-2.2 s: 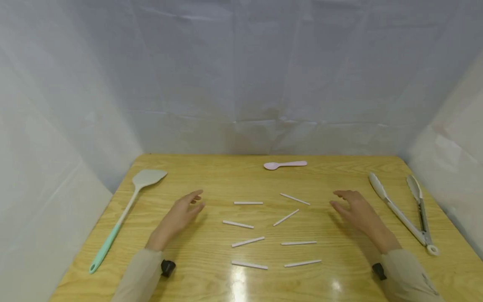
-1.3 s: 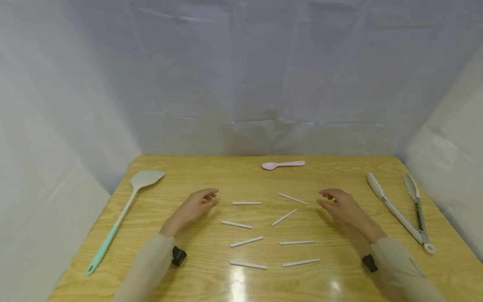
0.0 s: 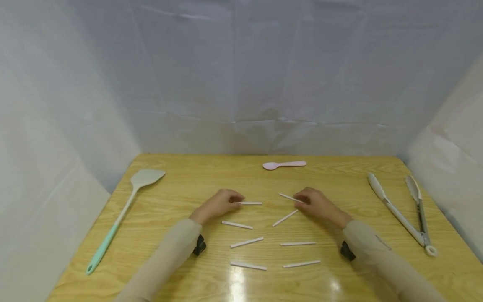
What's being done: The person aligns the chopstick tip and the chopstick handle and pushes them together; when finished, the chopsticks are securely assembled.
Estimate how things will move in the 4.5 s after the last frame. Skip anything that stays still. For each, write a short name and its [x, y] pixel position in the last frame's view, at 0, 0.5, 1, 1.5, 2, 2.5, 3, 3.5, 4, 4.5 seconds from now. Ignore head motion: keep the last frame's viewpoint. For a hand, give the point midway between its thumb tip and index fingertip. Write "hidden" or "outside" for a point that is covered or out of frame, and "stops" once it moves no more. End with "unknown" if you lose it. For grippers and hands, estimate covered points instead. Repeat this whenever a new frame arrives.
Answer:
pale pink chopstick tip: [293, 199] [293, 198] [292, 200] [293, 200] [290, 197] [281, 199] stops
left hand: [237, 200] [238, 202] [239, 202] [239, 200] [241, 198] [244, 196] [243, 197] [243, 197] [243, 197] [247, 196]
right hand: [287, 199] [285, 199] [285, 199] [286, 199] [284, 197] [276, 198] stops

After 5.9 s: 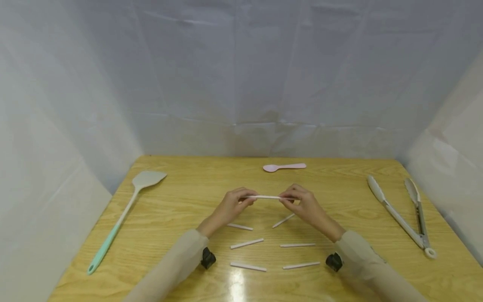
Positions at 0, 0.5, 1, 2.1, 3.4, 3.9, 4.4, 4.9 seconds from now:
pale pink chopstick handle: [256, 197] [255, 197] [256, 197] [252, 192] stops
pale pink chopstick tip: [283, 198] [282, 197] [284, 198] [283, 194] [277, 191] stops
left hand: [250, 196] [250, 197] [252, 196] [241, 191] [239, 189] stops

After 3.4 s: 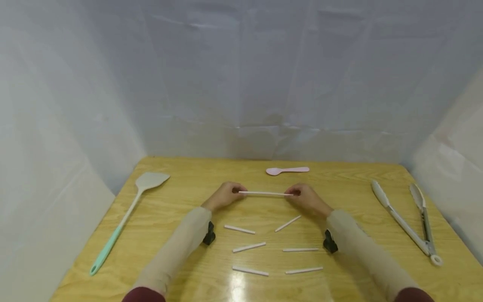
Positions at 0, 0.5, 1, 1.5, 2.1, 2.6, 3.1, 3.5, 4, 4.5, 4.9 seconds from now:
left hand: [241, 192] [239, 192] [238, 192] [239, 191] [238, 192] [238, 191] [236, 190] [235, 192] [233, 201] [233, 214] [234, 222]
right hand: [278, 195] [277, 194] [278, 193] [278, 193] [278, 193] [279, 191] [283, 192] [281, 199] [282, 208] [282, 217] [280, 219]

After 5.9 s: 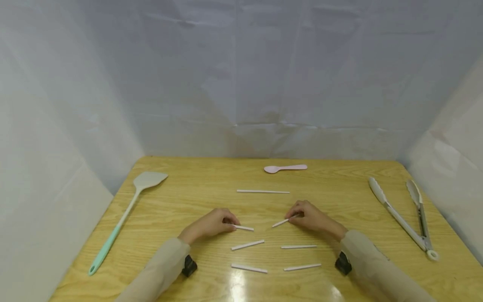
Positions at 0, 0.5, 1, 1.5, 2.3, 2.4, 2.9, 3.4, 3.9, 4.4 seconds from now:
pale pink chopstick handle: [239, 226] [240, 222] [243, 217] [248, 214] [248, 212] [248, 212] [248, 212] stops
pale pink chopstick tip: [285, 221] [285, 217] [279, 212] stops
left hand: [231, 225] [233, 221] [237, 216] [240, 213] [241, 210] [241, 210] [243, 209] stops
right hand: [279, 217] [280, 214] [274, 210] [272, 211] [274, 210] [274, 210] [272, 209] stops

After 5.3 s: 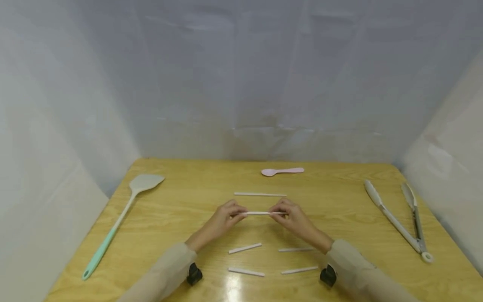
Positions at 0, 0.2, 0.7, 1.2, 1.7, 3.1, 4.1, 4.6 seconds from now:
pale pink chopstick handle: [246, 213] [246, 213] [246, 211] [246, 207] [246, 204] stops
pale pink chopstick tip: [274, 213] [274, 213] [274, 210] [276, 207] [277, 204] [274, 200] stops
left hand: [242, 212] [242, 211] [242, 209] [237, 206] [234, 203] [232, 200] [231, 200] [230, 197]
right hand: [262, 212] [262, 211] [267, 209] [272, 206] [274, 203] [272, 199] stops

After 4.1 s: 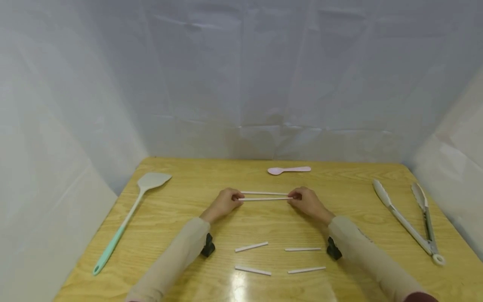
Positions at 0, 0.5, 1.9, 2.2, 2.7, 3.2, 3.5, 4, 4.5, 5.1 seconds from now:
pale pink chopstick handle: [251, 247] [251, 247] [251, 247] [251, 247] [251, 247] [252, 247] [252, 246] [252, 245] [254, 244] [257, 232]
pale pink chopstick tip: [303, 249] [303, 249] [303, 249] [303, 249] [303, 249] [303, 249] [301, 249] [301, 248] [301, 243] [291, 229]
left hand: [238, 199] [236, 196] [242, 224] [244, 233] [245, 242] [246, 245] [245, 245] [245, 243] [247, 241] [250, 230]
right hand: [281, 197] [283, 197] [285, 224] [287, 234] [290, 242] [290, 244] [290, 244] [290, 245] [291, 241] [281, 227]

